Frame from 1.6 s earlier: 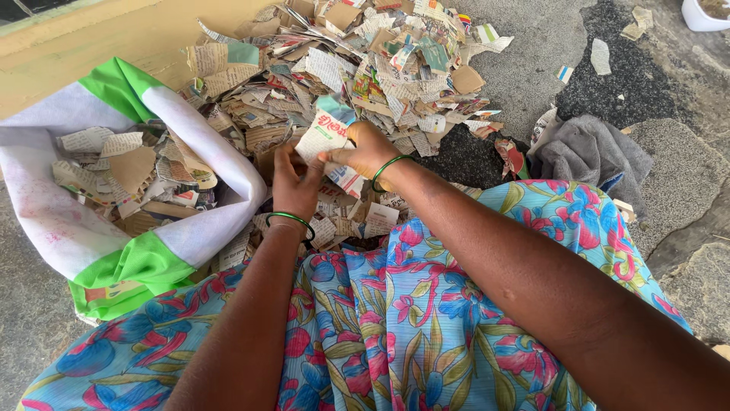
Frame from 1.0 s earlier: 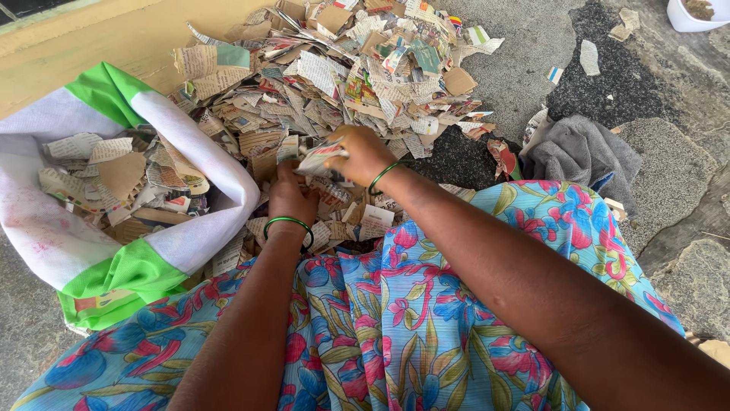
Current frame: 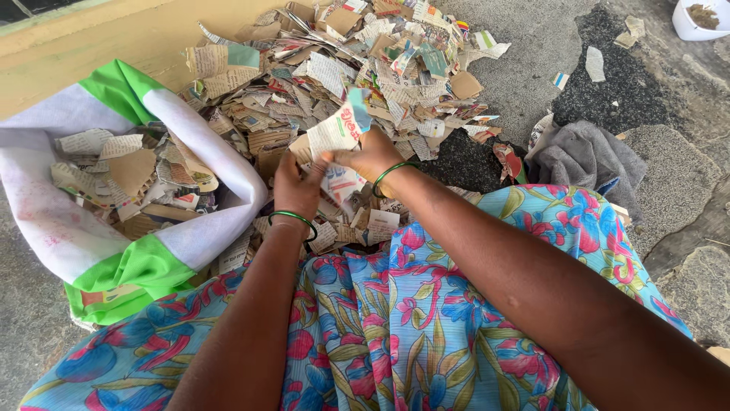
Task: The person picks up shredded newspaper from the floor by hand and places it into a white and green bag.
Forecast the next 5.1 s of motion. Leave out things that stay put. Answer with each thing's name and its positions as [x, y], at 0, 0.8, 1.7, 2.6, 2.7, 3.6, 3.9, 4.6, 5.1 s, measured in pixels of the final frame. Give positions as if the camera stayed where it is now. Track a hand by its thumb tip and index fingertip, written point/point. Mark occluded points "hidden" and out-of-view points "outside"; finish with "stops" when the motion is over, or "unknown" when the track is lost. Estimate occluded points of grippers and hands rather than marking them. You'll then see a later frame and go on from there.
white and green bag: [128, 190] [128, 190] [146, 195] [142, 166] [141, 158] [133, 149] [137, 159] [118, 173] [118, 173]
bunch of paper scraps with red-lettered, teal-tipped piece: [331, 135] [250, 80] hidden [63, 163] [57, 165] [8, 171] [49, 175] hidden hidden
bunch of brown and white paper scraps: hidden hidden hidden hidden hidden hidden hidden [332, 167] [317, 154]
left hand: [331, 157]/[317, 157] [226, 97]/[183, 87] [109, 151]/[74, 147] [149, 195]/[100, 169] [159, 222]/[110, 174] [72, 202]/[69, 186] [152, 198]/[142, 167] [322, 187]/[292, 141] [316, 184]/[266, 140]
right hand: [328, 156]/[329, 137] [236, 108]/[247, 98] [124, 135]/[119, 152] [153, 126]/[169, 104] [159, 125]/[175, 95] [157, 108]/[168, 82] [190, 93]/[204, 94] [357, 156]/[363, 135] [324, 177]/[328, 133]

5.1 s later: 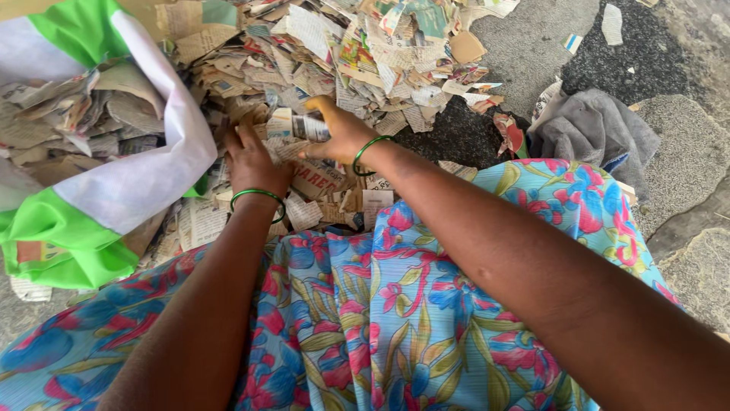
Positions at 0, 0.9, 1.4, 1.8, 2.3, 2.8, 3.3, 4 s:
white and green bag: [91, 143] [91, 143] [91, 143] [91, 143] [91, 143] [91, 143] [91, 143] [152, 124]
bunch of brown and white paper scraps: [294, 130] [292, 113] [293, 100] [313, 93] [305, 97] [304, 105] [169, 58] [96, 140]
left hand: [295, 164]/[239, 115] [290, 131]/[259, 99] [290, 119]/[246, 86] [269, 106]/[262, 110] [270, 113]/[251, 77] [285, 112]/[262, 80] [143, 71]/[76, 21] outside
right hand: [304, 156]/[309, 108] [303, 131]/[310, 95] [298, 102]/[307, 86] [317, 83]/[325, 69] [309, 87]/[314, 65] [298, 107]/[299, 98] [155, 72]/[151, 55] [27, 150]/[10, 144]

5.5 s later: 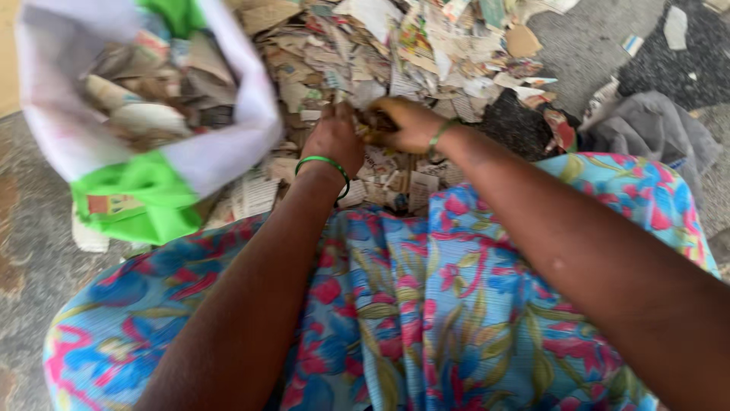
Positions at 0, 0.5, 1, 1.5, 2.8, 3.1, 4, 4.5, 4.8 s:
bunch of small printed newspaper scraps: [367, 119] [366, 136] [361, 128] [366, 103] [364, 112] [361, 112] [351, 82] outside [36, 72]
left hand: [354, 138]/[340, 108] [371, 155]/[340, 127] [354, 146]/[340, 117] [347, 131]/[327, 111] [359, 106]/[342, 84] [349, 108]/[334, 89] [352, 87]/[351, 88] outside [58, 108]/[8, 106]
right hand: [369, 140]/[372, 118] [381, 154]/[377, 121] [373, 149]/[371, 126] [374, 111]/[376, 95] [364, 93]/[356, 98] [356, 125]/[348, 99] [362, 96]/[358, 70] outside [47, 58]/[40, 26]

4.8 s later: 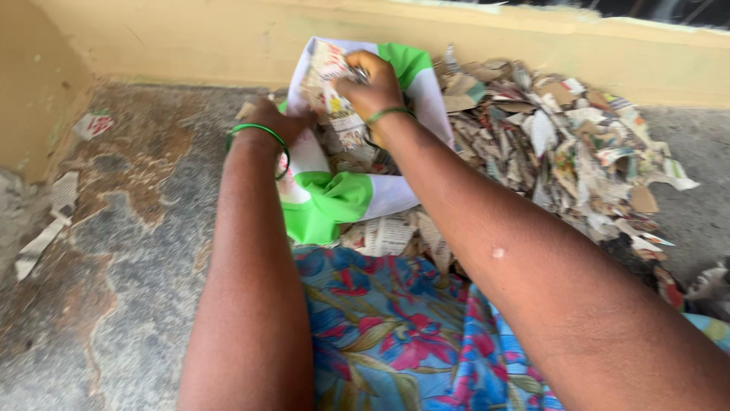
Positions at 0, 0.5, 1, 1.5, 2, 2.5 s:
white and green bag: [356, 139] [370, 132] [356, 113] [357, 131] [338, 107] [360, 107]
bunch of small printed newspaper scraps: [336, 91] [362, 116] [359, 114] [358, 137] hidden hidden
left hand: [312, 114]/[277, 100] [347, 127]/[327, 112] [295, 42]/[283, 43] [332, 114]/[290, 61] [268, 81]/[276, 59] [296, 66]/[296, 41]
right hand: [335, 82]/[341, 61] [360, 141]/[357, 110] [333, 186]/[325, 151] [401, 84]/[411, 60] [414, 71]/[409, 51] [422, 57]/[423, 65]

